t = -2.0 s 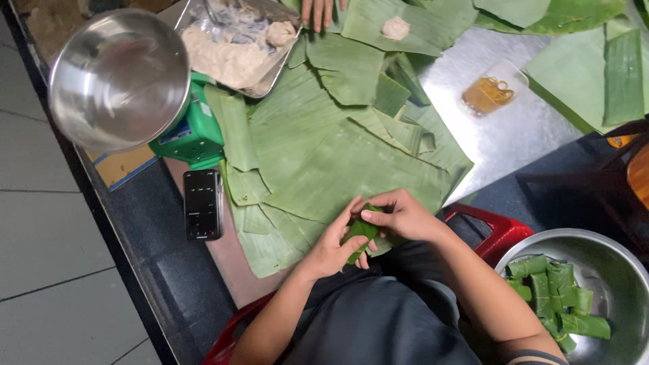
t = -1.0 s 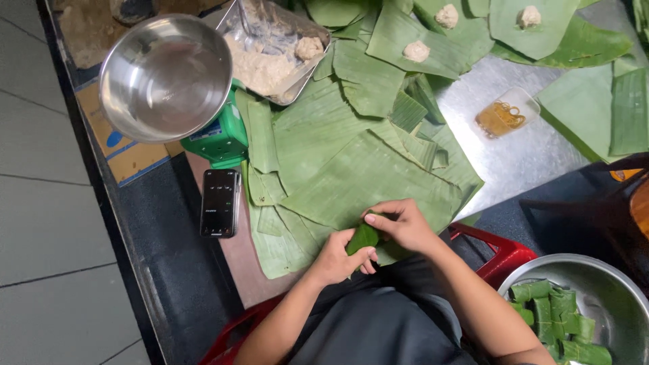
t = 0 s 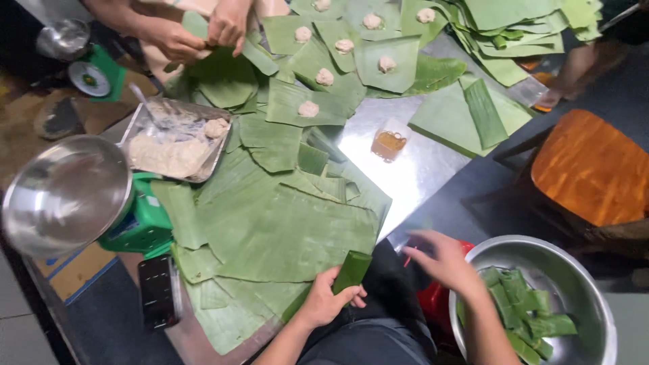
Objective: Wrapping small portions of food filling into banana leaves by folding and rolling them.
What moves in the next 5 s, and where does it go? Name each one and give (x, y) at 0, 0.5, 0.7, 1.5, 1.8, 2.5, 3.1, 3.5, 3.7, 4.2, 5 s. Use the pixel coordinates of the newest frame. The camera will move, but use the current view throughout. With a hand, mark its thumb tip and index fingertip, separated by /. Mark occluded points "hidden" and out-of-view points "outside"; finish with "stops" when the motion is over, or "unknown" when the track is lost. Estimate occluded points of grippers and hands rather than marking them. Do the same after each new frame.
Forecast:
folded banana leaf parcel: (351, 274) (315, 285) (313, 293) (339, 309) (323, 303) (313, 266) (299, 263) (307, 267) (306, 266) (322, 266) (284, 267)
left hand: (359, 287)/(360, 285) (327, 297)/(328, 293) (326, 306)/(325, 301) (353, 326)/(353, 336) (337, 317)/(340, 309) (321, 279)/(326, 285) (307, 283)/(302, 294) (311, 287)/(305, 296) (311, 284)/(305, 287) (329, 281)/(326, 276) (292, 274)/(292, 274)
right hand: (405, 252)/(407, 234) (299, 283)/(317, 278) (300, 292)/(313, 285) (332, 320)/(344, 313) (314, 327)/(330, 329) (307, 252)/(317, 256) (303, 282)/(301, 273) (302, 262)/(321, 267) (302, 263)/(322, 267) (317, 254)/(321, 260) (458, 163)/(464, 162)

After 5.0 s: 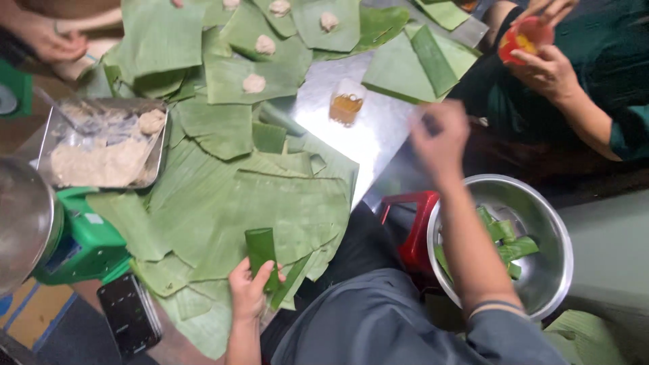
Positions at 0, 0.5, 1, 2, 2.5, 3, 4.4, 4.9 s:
folded banana leaf parcel: (262, 257) (273, 254) (282, 259) (271, 242) (225, 284) (204, 315) (266, 270) (272, 272)
red cup of rubber bands: (525, 43) (480, 68) (312, 106) (311, 122) stops
left hand: (272, 262)/(272, 262) (283, 260)/(283, 254) (291, 265)/(290, 266) (276, 256)/(266, 241) (240, 290)/(241, 290) (218, 317)/(218, 316) (276, 277)/(278, 280) (281, 279)/(283, 281)
right hand: (414, 115)/(419, 113) (470, 81)/(474, 84) (323, 118)/(324, 129) (280, 242)/(270, 229) (235, 248)/(223, 235) (269, 184)/(270, 178) (363, 102)/(362, 99) (358, 91)/(360, 82)

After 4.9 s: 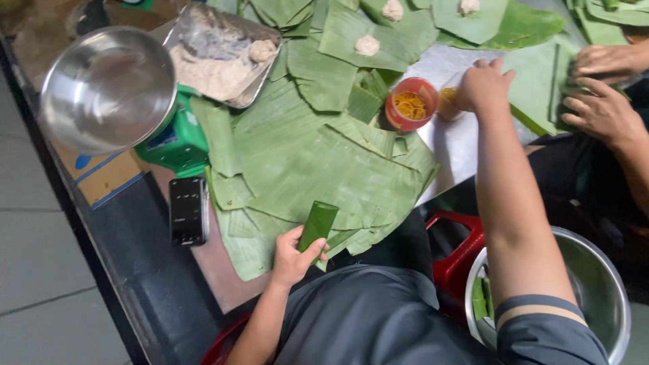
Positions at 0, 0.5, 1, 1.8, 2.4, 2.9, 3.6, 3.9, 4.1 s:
folded banana leaf parcel: (316, 229) (320, 231) (342, 229) (329, 225) (341, 212) (473, 167) hidden hidden hidden
left hand: (323, 240)/(323, 242) (328, 243)/(327, 245) (351, 241)/(350, 240) (337, 243)/(337, 229) (344, 227)/(339, 205) (363, 217)/(357, 202) (311, 222)/(316, 215) (310, 222)/(315, 209) (306, 223)/(308, 208)
right hand: (468, 90)/(473, 82) (454, 108)/(452, 99) (411, 154)/(412, 146) (367, 215)/(367, 222) (360, 234)/(359, 225) (453, 169)/(469, 147) (475, 110)/(512, 99) (474, 108)/(514, 100) (481, 111)/(513, 104)

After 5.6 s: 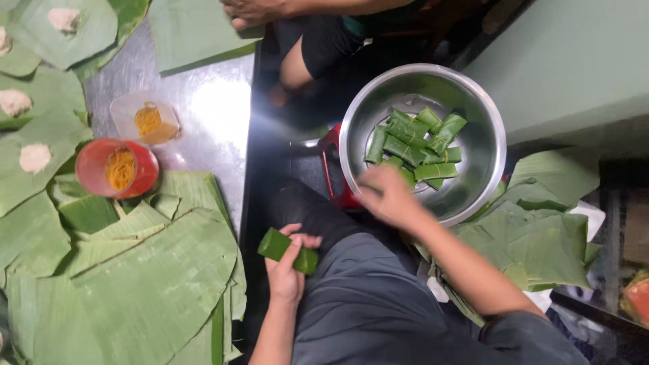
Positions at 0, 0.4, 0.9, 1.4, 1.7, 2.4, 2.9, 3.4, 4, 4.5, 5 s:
folded banana leaf parcel: (287, 251) (268, 289) (268, 290) (261, 301) (253, 306) hidden hidden hidden hidden hidden hidden
bunch of banana leaf parcels: (398, 170) (389, 172) (380, 180) (396, 176) (390, 176) outside outside outside outside outside outside
left hand: (299, 239)/(298, 226) (276, 282)/(277, 266) (275, 278)/(275, 268) (270, 286)/(270, 273) (264, 291)/(264, 276) outside (163, 354)/outside (155, 356)/outside (147, 361)/outside (137, 349)/outside (135, 355)/outside
right hand: (356, 193)/(356, 182) (402, 186)/(380, 162) (378, 199)/(381, 161) (389, 178)/(395, 150) (391, 190)/(389, 160) (165, 357)/(109, 321) outside/(101, 337) (189, 351)/(126, 350) outside/(129, 329) (134, 148)/(132, 140) (127, 141)/(130, 135)

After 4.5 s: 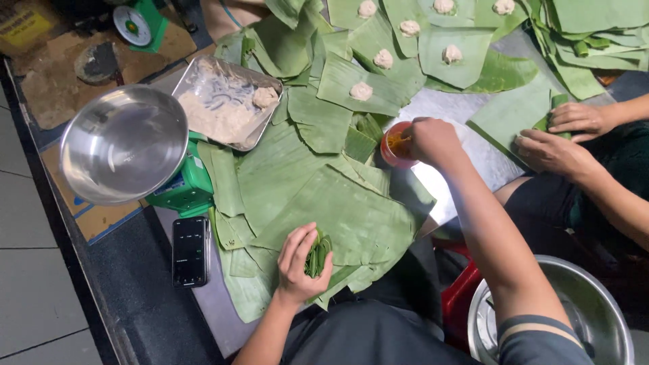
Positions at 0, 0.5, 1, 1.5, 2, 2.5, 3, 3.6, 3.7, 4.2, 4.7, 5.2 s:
left hand: (329, 249)/(314, 232) (329, 253)/(317, 234) (326, 256)/(328, 239) (324, 255)/(320, 236) (318, 249)/(320, 237) (334, 264)/(292, 256) (337, 266)/(300, 239) (335, 270)/(317, 258) (335, 261)/(320, 258) (296, 221)/(276, 245) (299, 245)/(295, 231) (306, 271)/(311, 258)
right hand: (407, 146)/(409, 141) (409, 140)/(412, 138) (333, 225)/(333, 223) (324, 233)/(324, 231) (350, 330)/(314, 335) (308, 311)/(295, 242) (311, 279)/(304, 251) (314, 259)/(309, 236) (312, 259)/(308, 236) (308, 261)/(305, 239) (319, 261)/(316, 239) (311, 278)/(310, 242)

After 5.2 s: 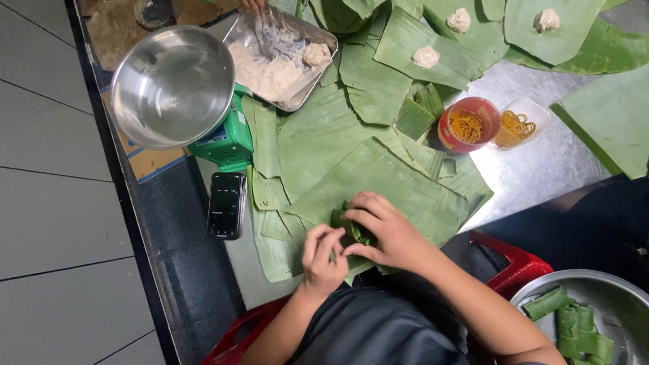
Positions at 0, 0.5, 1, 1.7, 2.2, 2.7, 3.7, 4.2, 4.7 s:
bunch of banana leaf parcels: (353, 225) (352, 229) (348, 225) (344, 219) (337, 217) (334, 217) (351, 219) (352, 218) (342, 226)
bunch of banana leaf parcels: hidden hidden hidden hidden hidden hidden outside (579, 329) (405, 243)
left hand: (336, 244)/(343, 233) (370, 229)/(357, 209) (370, 240)/(340, 202) (360, 223)/(360, 222) (354, 245)/(355, 214) (350, 243)/(354, 212) (365, 233)/(355, 208) (366, 234)/(359, 207) (358, 253)/(354, 216)
right hand: (342, 253)/(345, 216) (398, 214)/(362, 174) (378, 211)/(351, 186) (419, 214)/(386, 175) (470, 127)/(472, 121) (524, 117)/(527, 114) (570, 352)/outside (555, 320)/(583, 334) (407, 268)/(409, 222)

